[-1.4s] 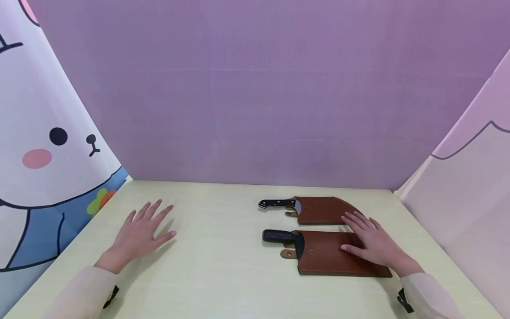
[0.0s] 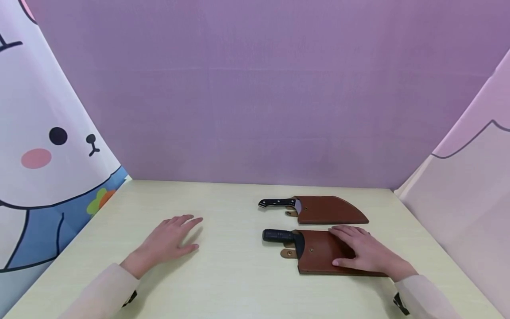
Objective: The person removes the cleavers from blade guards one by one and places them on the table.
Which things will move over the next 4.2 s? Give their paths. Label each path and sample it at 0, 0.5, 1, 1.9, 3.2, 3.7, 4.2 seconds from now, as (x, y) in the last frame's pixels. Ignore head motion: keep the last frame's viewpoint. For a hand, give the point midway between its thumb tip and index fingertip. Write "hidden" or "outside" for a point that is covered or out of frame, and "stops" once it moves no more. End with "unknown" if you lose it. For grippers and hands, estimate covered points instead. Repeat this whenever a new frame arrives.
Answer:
left hand: (198, 232) (211, 234) (227, 240) (258, 238) (285, 239) stops

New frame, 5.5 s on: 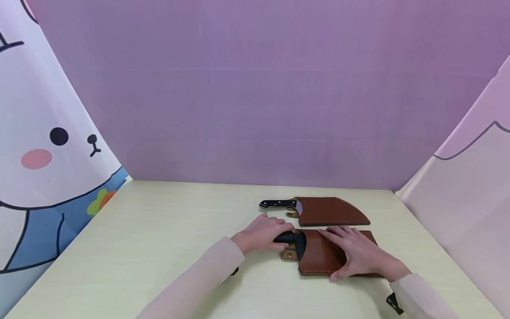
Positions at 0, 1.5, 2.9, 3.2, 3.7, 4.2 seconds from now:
left hand: (289, 240) (286, 236) (277, 235) (276, 235) (274, 235) (272, 236)

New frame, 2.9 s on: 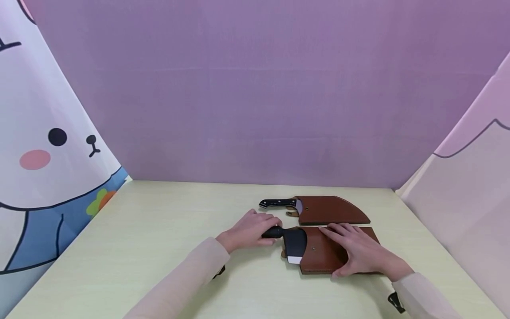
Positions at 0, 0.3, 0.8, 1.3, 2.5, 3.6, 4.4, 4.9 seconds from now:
black-bladed cleaver: (293, 240) (293, 241) (293, 243) (293, 244) (291, 244) (288, 244) (284, 244) (281, 243)
rectangular brown leather blade guard: (344, 251) (344, 251) (346, 252) (349, 251) (352, 252) (356, 251) (361, 251) (361, 251)
left hand: (277, 235) (276, 235) (274, 235) (271, 235) (266, 234) (263, 233) (259, 234) (256, 234)
right hand: (324, 251) (324, 251) (326, 252) (327, 253) (333, 253) (336, 253) (340, 253) (341, 253)

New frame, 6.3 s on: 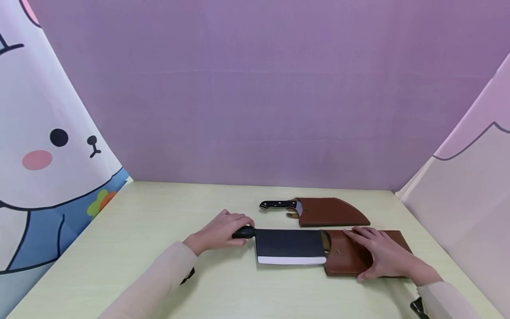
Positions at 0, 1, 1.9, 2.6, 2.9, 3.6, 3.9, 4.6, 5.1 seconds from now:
black-bladed cleaver: (274, 244) (264, 244) (250, 247) (238, 250) (234, 250) (230, 252) stops
rectangular brown leather blade guard: (370, 253) (372, 253) (365, 254) (356, 255) (353, 255) (351, 256) stops
left hand: (248, 234) (239, 235) (225, 239) (213, 242) (209, 242) (206, 243) (205, 244) stops
right hand: (349, 256) (351, 255) (345, 256) (337, 256) (334, 256) unknown

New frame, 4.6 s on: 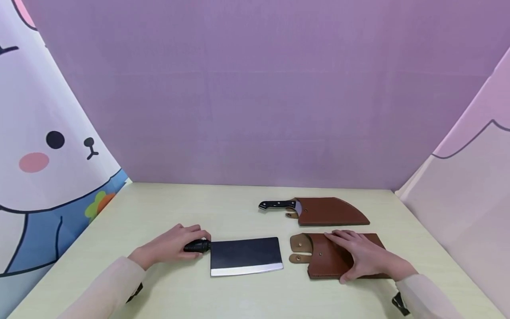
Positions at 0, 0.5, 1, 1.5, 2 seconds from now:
left hand: (204, 248) (204, 249) (207, 248) (225, 237) (244, 228)
right hand: (331, 257) (332, 258) (331, 253) (328, 240) (324, 229)

